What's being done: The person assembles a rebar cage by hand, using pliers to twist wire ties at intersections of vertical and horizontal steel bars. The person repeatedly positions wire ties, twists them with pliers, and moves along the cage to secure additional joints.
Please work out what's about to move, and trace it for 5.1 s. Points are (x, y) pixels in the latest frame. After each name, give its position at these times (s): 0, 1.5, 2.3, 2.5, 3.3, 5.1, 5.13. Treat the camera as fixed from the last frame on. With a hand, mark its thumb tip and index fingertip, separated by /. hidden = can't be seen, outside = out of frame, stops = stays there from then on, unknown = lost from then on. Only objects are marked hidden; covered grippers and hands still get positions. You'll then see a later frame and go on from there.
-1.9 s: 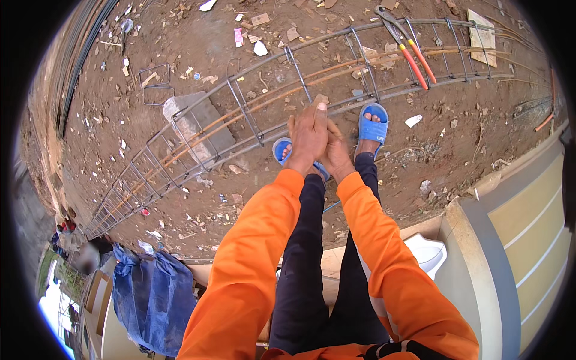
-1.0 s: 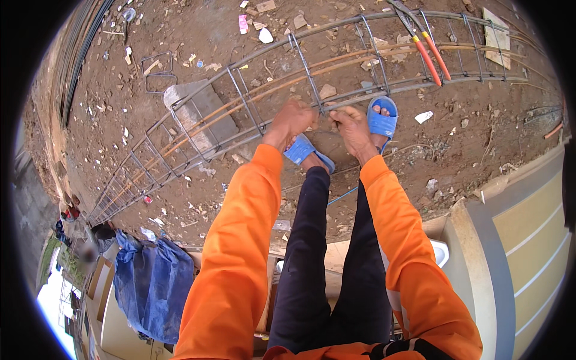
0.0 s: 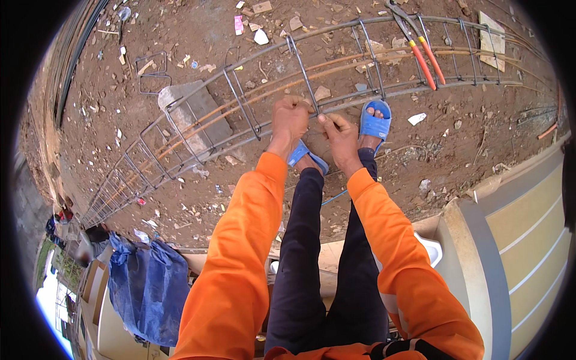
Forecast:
pliers with orange-red handles: (417, 41) (417, 41) (412, 156) (371, 161) (349, 159) (420, 82) (420, 78)
thin tie wire: (316, 115) (333, 137) (347, 149) (351, 154) (330, 149) (353, 176) (354, 185)
left hand: (307, 103)/(308, 104) (327, 125)/(310, 103) (321, 121)/(307, 113) (328, 133)/(326, 129) (324, 140)/(325, 131) (333, 136)/(345, 146) (334, 138)/(349, 148)
right hand: (322, 117)/(321, 119) (345, 135)/(349, 136) (398, 164)/(397, 159) (372, 171)/(374, 166) (350, 164)/(351, 155) (413, 105)/(427, 92) (414, 97)/(429, 84)

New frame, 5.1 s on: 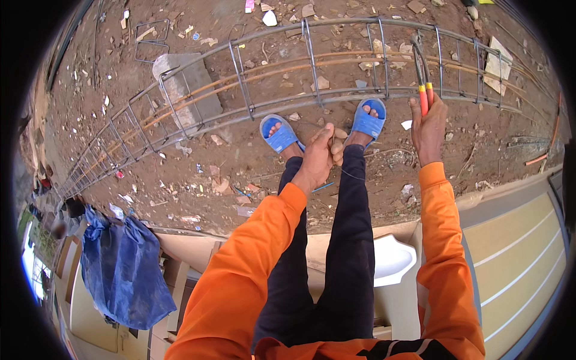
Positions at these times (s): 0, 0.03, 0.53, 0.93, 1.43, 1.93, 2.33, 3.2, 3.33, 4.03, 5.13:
pliers with orange-red handles: (425, 85) (425, 81) (418, 69) stops
thin tie wire: (342, 166) (342, 175) (306, 197) (332, 196) (303, 199) (299, 191) (290, 173) (317, 135) (316, 112) (332, 50) (306, 29)
left hand: (327, 124)/(338, 135) (328, 126)/(341, 138) (302, 114)/(298, 114) (314, 104)/(335, 107) (309, 113)/(319, 112) (332, 128)/(330, 119) (277, 142)/(288, 138) (307, 113)/(316, 104) (313, 79)/(320, 73) (314, 24)/(320, 27) (294, 33)/(295, 28)
right hand: (412, 106)/(427, 96) (414, 98)/(431, 89) (410, 92)/(430, 81) (411, 92)/(430, 82) (411, 91)/(430, 81) (410, 91)/(428, 82) (395, 102)/(420, 90) (304, 93)/(303, 77) (312, 75)/(311, 63) (342, 66)/(334, 54) (316, 32)/(316, 30)

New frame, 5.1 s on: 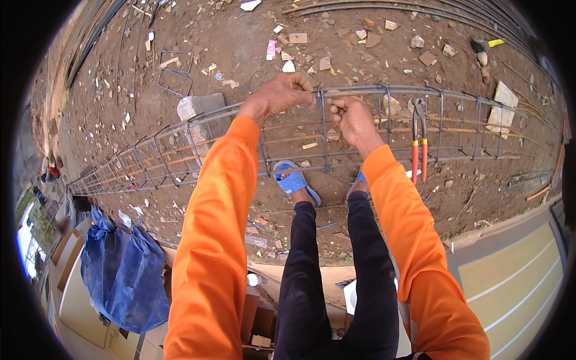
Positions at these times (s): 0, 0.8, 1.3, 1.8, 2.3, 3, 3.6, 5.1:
pliers with orange-red handles: (419, 141) (419, 141) (419, 141) (419, 141) (419, 141) (419, 141) (419, 141) (374, 120)
thin tie wire: (324, 96) (325, 93) (322, 94) (322, 93) (328, 100) (316, 82) (328, 123) (337, 112)
left hand: (313, 102)/(314, 94) (310, 104)/(306, 93) (315, 93)/(313, 98) (314, 88)/(312, 91) (325, 96)/(319, 94) (329, 99)/(302, 71) (328, 92)/(310, 83) (370, 105)/(370, 121)
right hand: (333, 99)/(333, 97) (332, 90)/(333, 93) (326, 91)/(330, 92) (327, 97)/(327, 100) (336, 112)/(337, 113) (324, 71)/(326, 70) (337, 135)/(334, 133) (376, 150)/(390, 154)

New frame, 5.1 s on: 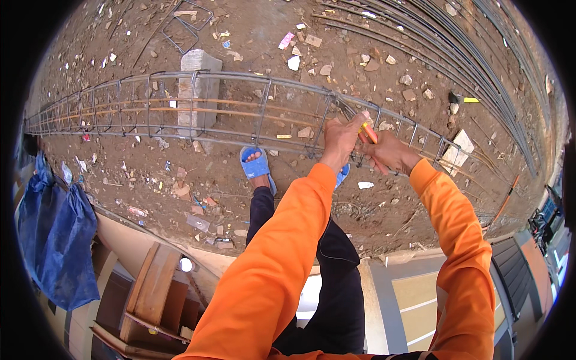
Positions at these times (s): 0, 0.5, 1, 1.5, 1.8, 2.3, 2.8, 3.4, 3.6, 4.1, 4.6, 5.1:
pliers with orange-red handles: (362, 125) (354, 132) (373, 151) (392, 139) (395, 139) stops
thin tie wire: (335, 110) (334, 113) (295, 98) (308, 95) (318, 93) (284, 202) (256, 180) (255, 149) (255, 145) (251, 145) stops
left hand: (365, 112)/(358, 125) (356, 118)/(347, 132) (302, 97)/(296, 103) (350, 113)/(343, 110) (327, 95)/(323, 94) (277, 172)/(291, 172) (258, 158)/(252, 149) (253, 148)/(255, 125) (252, 145)/(262, 125) (251, 147)/(247, 141) (245, 144)/(239, 141) (252, 132)/(252, 131)
right hand: (359, 148)/(367, 155) (343, 156)/(350, 165) (366, 167)/(371, 161) (381, 158)/(399, 150) (388, 162)/(406, 153) (289, 213)/(290, 199) (264, 186)/(262, 181) (258, 151)/(258, 145) (258, 150)/(257, 145) (250, 146)/(255, 144) stops

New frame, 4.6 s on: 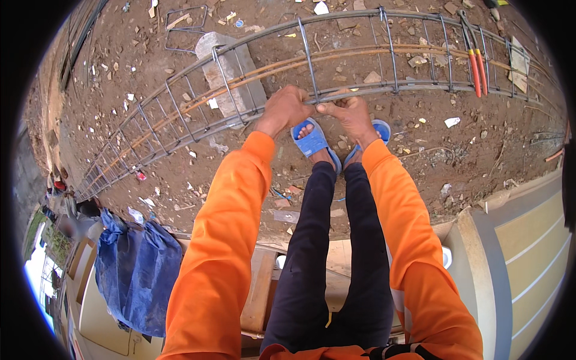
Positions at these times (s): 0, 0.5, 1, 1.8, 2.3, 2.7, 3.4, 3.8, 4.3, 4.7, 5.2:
pliers with orange-red handles: (474, 51) (474, 51) (474, 51) (474, 51) (474, 51) (474, 51) (474, 51) (475, 55) (335, 164) (330, 160) (327, 161)
thin tie wire: (315, 105) (317, 104) (317, 105) (321, 113) (317, 101) (330, 111) (321, 126) (350, 194) (322, 125) (318, 123) (316, 123)
left hand: (310, 108)/(302, 109) (313, 92)/(313, 92) (310, 92)/(309, 94) (316, 121)/(318, 110) (307, 107)/(312, 98) (322, 117)/(313, 94) (317, 110)/(307, 99) (324, 126)/(326, 118) (326, 132)/(316, 122) (328, 133)/(317, 126) (340, 145)/(311, 147)
right hand: (320, 108)/(325, 100) (320, 109)/(324, 100) (320, 108)/(323, 104) (319, 115)/(319, 106) (326, 101)/(331, 103) (342, 115)/(343, 113) (321, 135)/(322, 132) (473, 77)/(480, 64) (332, 182)/(328, 171) (324, 182)/(320, 175) (314, 185)/(316, 191)

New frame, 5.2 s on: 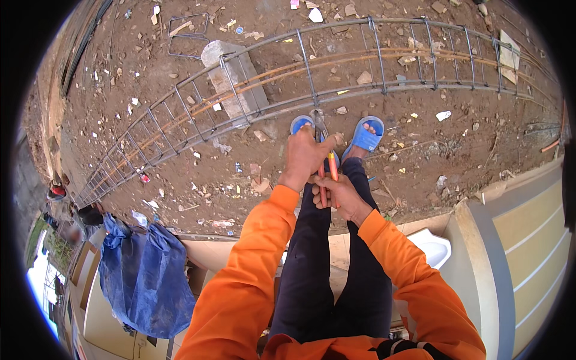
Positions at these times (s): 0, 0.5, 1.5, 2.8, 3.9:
pliers with orange-red handles: (326, 154) (320, 153) (427, 84) (415, 54) (415, 54)
thin tie wire: (315, 121) (314, 121) (346, 146) (326, 84) (317, 73)
left hand: (337, 140)/(311, 142) (329, 139)/(309, 137) (342, 140)/(336, 144) (318, 47)/(314, 59) (303, 76)/(289, 69)
right hand: (315, 177)/(316, 183) (300, 174)/(301, 181) (417, 109)/(427, 98) (325, 86)/(320, 78) (320, 76)/(318, 76)

